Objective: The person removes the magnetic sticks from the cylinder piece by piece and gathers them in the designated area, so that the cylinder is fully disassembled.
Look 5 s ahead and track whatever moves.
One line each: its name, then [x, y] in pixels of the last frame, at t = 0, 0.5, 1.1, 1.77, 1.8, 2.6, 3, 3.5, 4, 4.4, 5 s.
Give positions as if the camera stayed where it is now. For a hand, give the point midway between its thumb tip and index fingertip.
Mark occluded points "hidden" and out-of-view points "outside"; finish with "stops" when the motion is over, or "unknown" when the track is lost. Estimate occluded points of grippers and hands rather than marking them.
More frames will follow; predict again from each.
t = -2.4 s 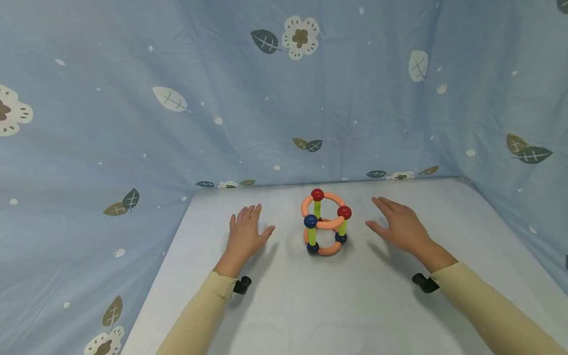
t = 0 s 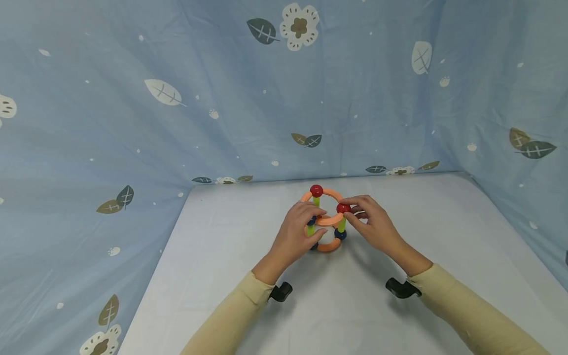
left hand: [326, 224] [332, 224] [332, 224] [332, 227] [332, 227] [332, 224] [325, 216] [307, 211] [299, 226] [302, 237] [307, 245]
right hand: [341, 210] [341, 210] [341, 210] [341, 209] [341, 209] [342, 209] [344, 211] [348, 218] [350, 226] [346, 233] [344, 236]

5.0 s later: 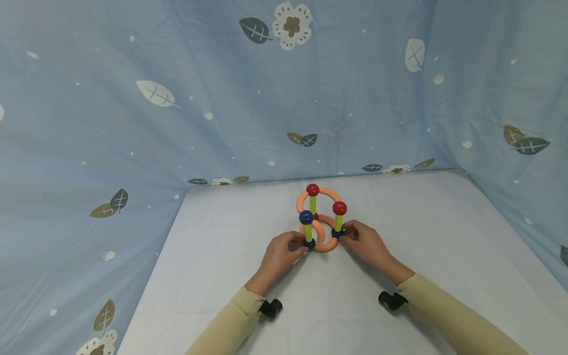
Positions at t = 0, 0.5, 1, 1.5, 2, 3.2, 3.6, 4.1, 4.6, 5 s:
left hand: [304, 245] [305, 246] [309, 247] [311, 248] [311, 248] [295, 237] [295, 229] [301, 221] [311, 220] [313, 221]
right hand: [341, 235] [341, 232] [338, 227] [338, 224] [338, 224] [336, 229] [332, 228] [325, 226] stops

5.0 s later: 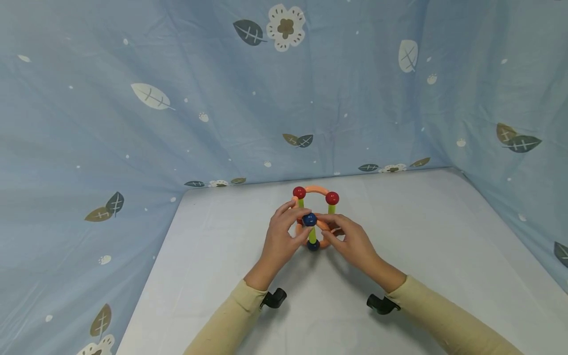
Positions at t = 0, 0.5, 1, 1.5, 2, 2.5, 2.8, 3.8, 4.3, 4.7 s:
curved orange magnetic stick: [324, 226] [325, 226] [339, 228] [359, 233] [376, 232] [386, 231] [389, 232] stops
right hand: [318, 227] [318, 227] [334, 229] [355, 235] [372, 232] [383, 231] [386, 233] [385, 231] [379, 229] [368, 234]

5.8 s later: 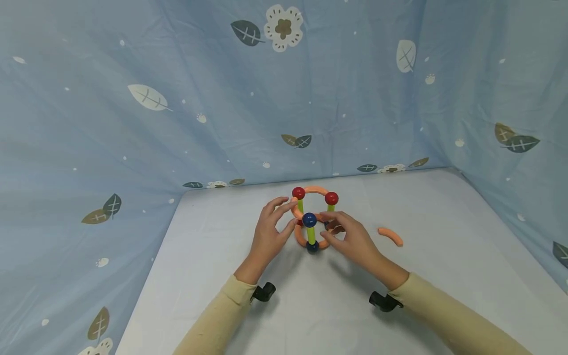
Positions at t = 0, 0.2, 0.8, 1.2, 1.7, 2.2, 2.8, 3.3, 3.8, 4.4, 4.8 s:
left hand: [295, 212] [297, 215] [300, 217] [301, 217] [301, 217] [302, 218] [303, 219] [300, 220] [296, 222] [298, 230] [304, 235]
right hand: [319, 226] [314, 223] [307, 223] stops

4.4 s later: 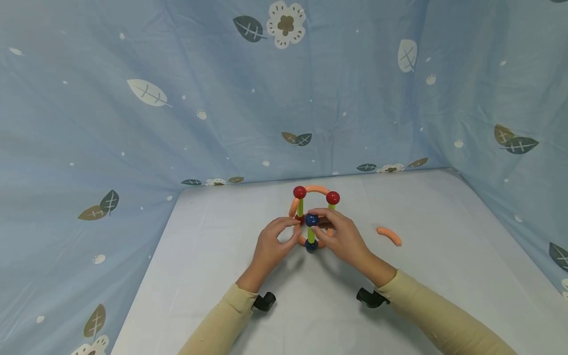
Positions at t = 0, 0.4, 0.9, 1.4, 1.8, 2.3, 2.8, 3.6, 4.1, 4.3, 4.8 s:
blue magnetic ball: [311, 220] [311, 219] [310, 220] [312, 220] [317, 219] [336, 226] [350, 211] [347, 200] stops
left hand: [298, 229] [304, 234] [309, 235] stops
right hand: [309, 223] [308, 223] [308, 222] [310, 223] [314, 222] [334, 227] [348, 212] [346, 200] stops

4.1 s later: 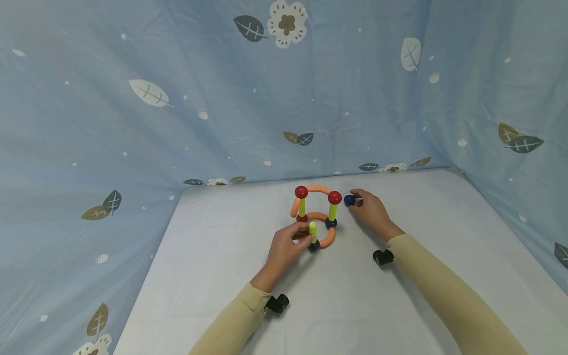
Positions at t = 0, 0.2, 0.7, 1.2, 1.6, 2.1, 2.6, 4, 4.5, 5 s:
right hand: [350, 200] [352, 200] [350, 199] [344, 199] [335, 199] [333, 196] [333, 197] [329, 239] [317, 245] [313, 245]

